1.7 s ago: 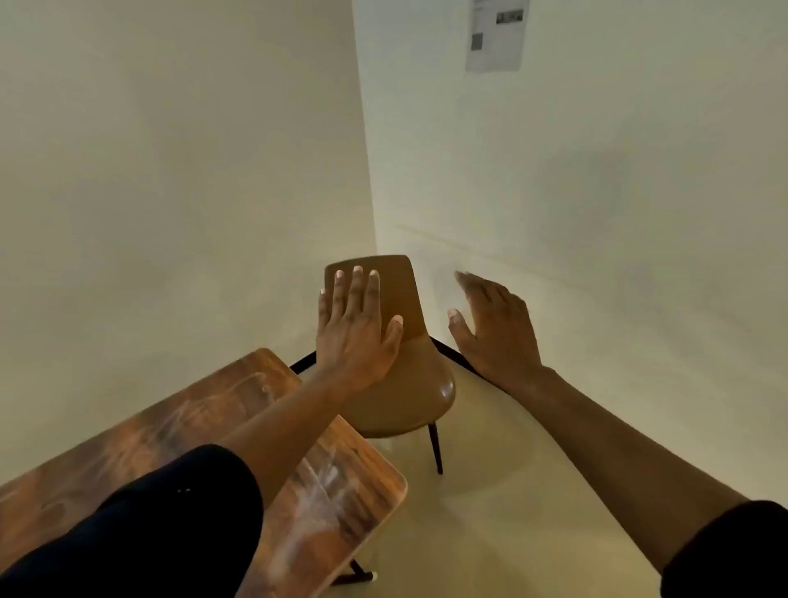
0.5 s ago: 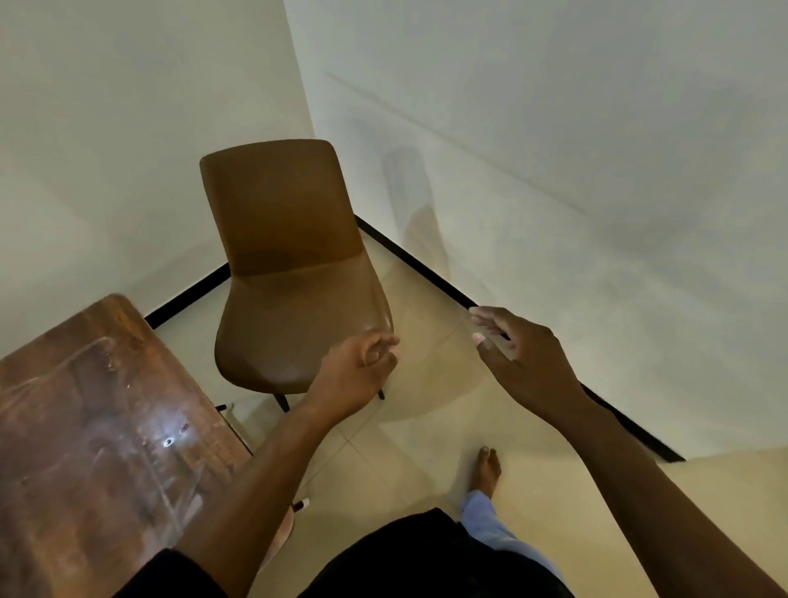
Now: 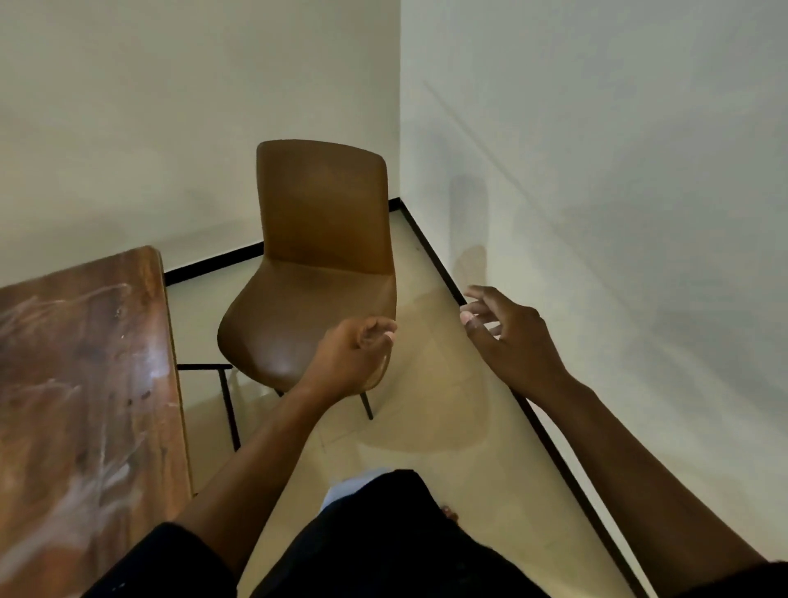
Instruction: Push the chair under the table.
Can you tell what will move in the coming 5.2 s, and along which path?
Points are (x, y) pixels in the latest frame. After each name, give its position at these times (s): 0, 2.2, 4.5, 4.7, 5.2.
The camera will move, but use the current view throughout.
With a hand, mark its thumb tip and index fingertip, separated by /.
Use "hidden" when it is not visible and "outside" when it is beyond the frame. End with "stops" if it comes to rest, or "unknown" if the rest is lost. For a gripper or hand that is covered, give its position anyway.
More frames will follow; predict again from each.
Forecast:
brown chair with black legs: (320, 269) (324, 242) (297, 331) (300, 329) (292, 308)
left hand: (390, 333)/(397, 326) (365, 228)/(370, 233) (332, 374)/(337, 375) (330, 369)/(336, 370) (324, 273)/(338, 313)
right hand: (466, 316)/(463, 291) (268, 196)/(267, 189) (288, 246)/(295, 246) (291, 249)/(298, 248) (320, 258)/(327, 259)

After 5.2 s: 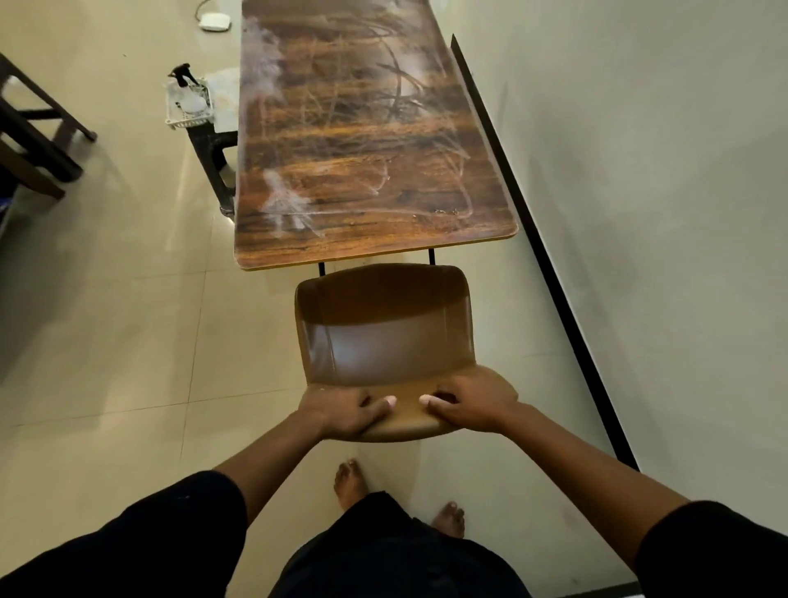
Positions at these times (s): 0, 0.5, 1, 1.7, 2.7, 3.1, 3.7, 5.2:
brown chair with black legs: (389, 358) (394, 363) (396, 364) (399, 363) (395, 358) (408, 351) stops
left hand: (398, 398)/(370, 410) (342, 451)/(365, 417) (342, 446)/(368, 412) (357, 442)/(378, 402) (410, 434)/(390, 405) (428, 372)/(436, 367) (583, 330)/(590, 328) (576, 86)/(581, 88)
right hand: (421, 397)/(441, 409) (483, 407)/(462, 397) (482, 408)/(461, 401) (488, 404)/(466, 393) (459, 426)/(451, 402) (475, 367)/(471, 359) (635, 324)/(624, 324) (605, 73)/(601, 76)

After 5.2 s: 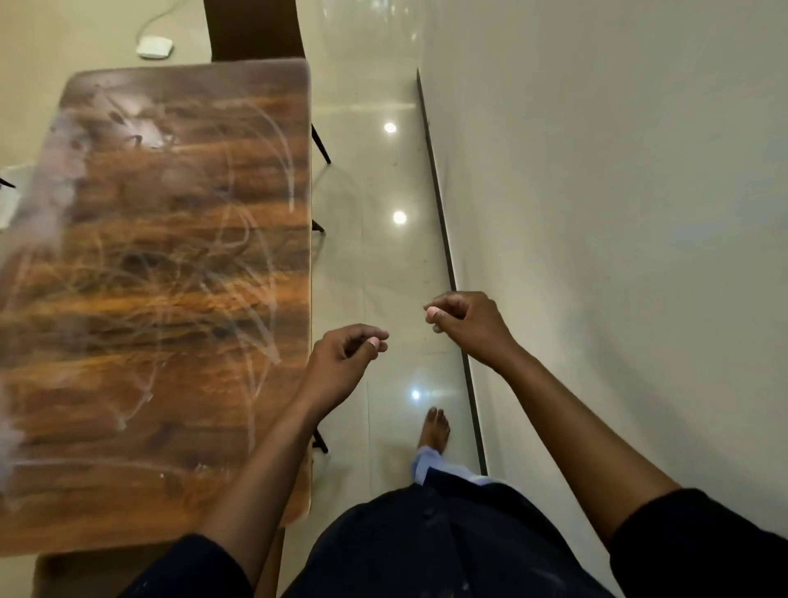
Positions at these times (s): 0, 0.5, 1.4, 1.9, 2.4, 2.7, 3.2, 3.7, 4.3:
brown chair with black legs: (254, 33) (254, 33) (254, 33) (254, 33) (254, 33) (254, 33) (254, 37) (255, 60) (262, 82)
left hand: (372, 340)/(386, 337) (370, 197)/(380, 191) (331, 43)/(339, 44) outside outside outside outside outside (277, 11)/(289, 27)
right hand: (430, 312)/(426, 313) (418, 183)/(416, 187) (377, 26)/(376, 31) outside outside outside outside outside outside

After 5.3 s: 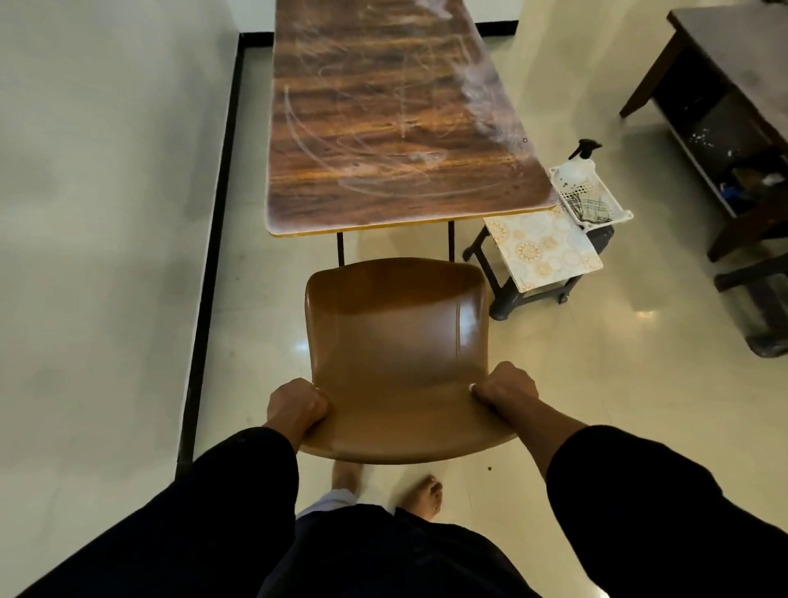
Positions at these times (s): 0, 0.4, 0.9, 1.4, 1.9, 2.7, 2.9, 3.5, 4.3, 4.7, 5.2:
brown chair with black legs: (399, 364) (403, 350) (408, 352) (407, 354) (404, 346) (408, 343) (406, 340) (383, 321) stops
left hand: (315, 393)/(308, 405) (322, 377)/(317, 386) (329, 367)/(323, 373) (340, 372)/(333, 377) (419, 398)/(400, 394) (381, 430)/(430, 388) (387, 433)/(433, 389) (446, 383)/(461, 375) (688, 368)/(691, 362) (720, 295)/(738, 291) (760, 214)/(765, 217)
right hand: (479, 386)/(494, 384) (482, 362)/(495, 361) (489, 359)/(501, 358) (490, 364)/(496, 365) (436, 390)/(449, 385) (473, 408)/(449, 378) (473, 412)/(449, 380) (512, 388)/(498, 366) (749, 387)/(733, 379) outside outside

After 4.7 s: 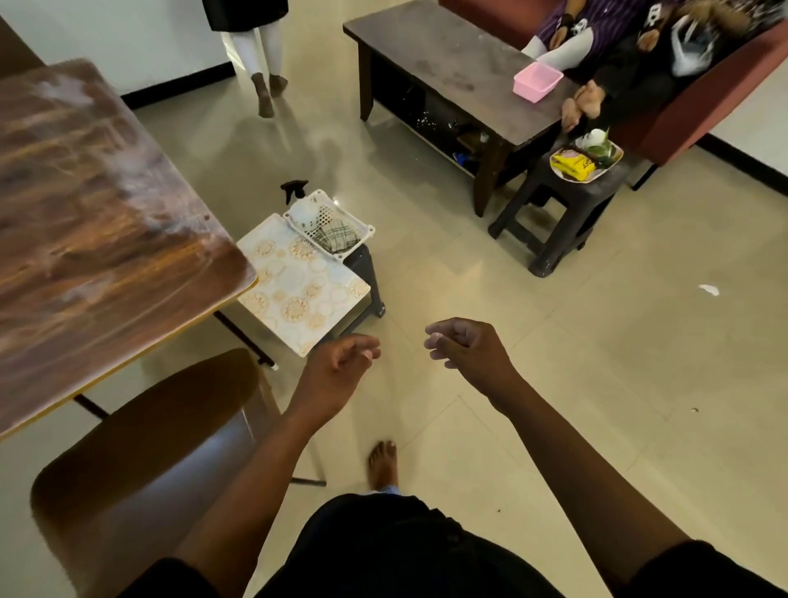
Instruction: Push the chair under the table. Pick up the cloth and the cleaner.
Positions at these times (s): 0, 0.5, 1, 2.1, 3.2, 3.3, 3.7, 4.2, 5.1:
left hand: (370, 352)/(380, 342) (391, 238)/(400, 236) (415, 158)/(419, 155) (298, 67)/(298, 59) (196, 87)/(185, 81) (192, 91)/(181, 86) (207, 100)/(194, 97) (288, 121)/(280, 122) (339, 221)/(351, 231)
right hand: (437, 335)/(428, 333) (446, 230)/(439, 230) (452, 148)/(446, 149) (314, 52)/(309, 53) (170, 65)/(170, 73) (165, 75)/(165, 83) (169, 100)/(173, 108) (244, 141)/(250, 149) (322, 234)/(330, 240)

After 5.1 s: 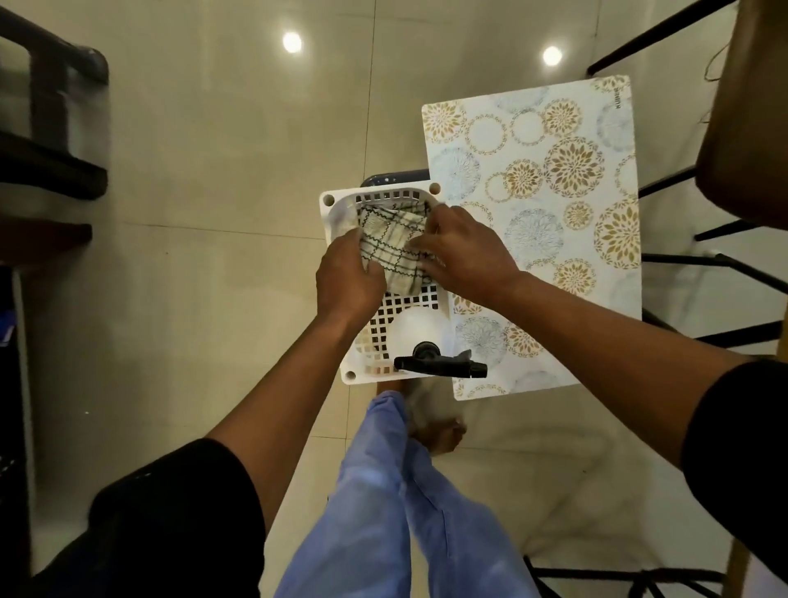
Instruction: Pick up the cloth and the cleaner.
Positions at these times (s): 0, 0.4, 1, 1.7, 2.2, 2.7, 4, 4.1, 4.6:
folded checked cloth: (394, 247) (398, 248) (411, 201) (501, 252) (526, 283) (592, 333) outside outside outside
white spray bottle with black trigger: (419, 342) (419, 342) (419, 342) (419, 342) (427, 360) (467, 370) outside outside outside
left hand: (370, 265)/(361, 237) (380, 229)/(369, 227) (370, 182)/(377, 179) (369, 351)/(381, 307) (440, 380)/(448, 333) (498, 395)/(495, 361) outside outside outside
right hand: (423, 264)/(418, 245) (420, 265)/(419, 244) (461, 177)/(466, 164) (503, 263)/(498, 241) (520, 292)/(524, 274) (592, 350)/(593, 326) outside outside outside

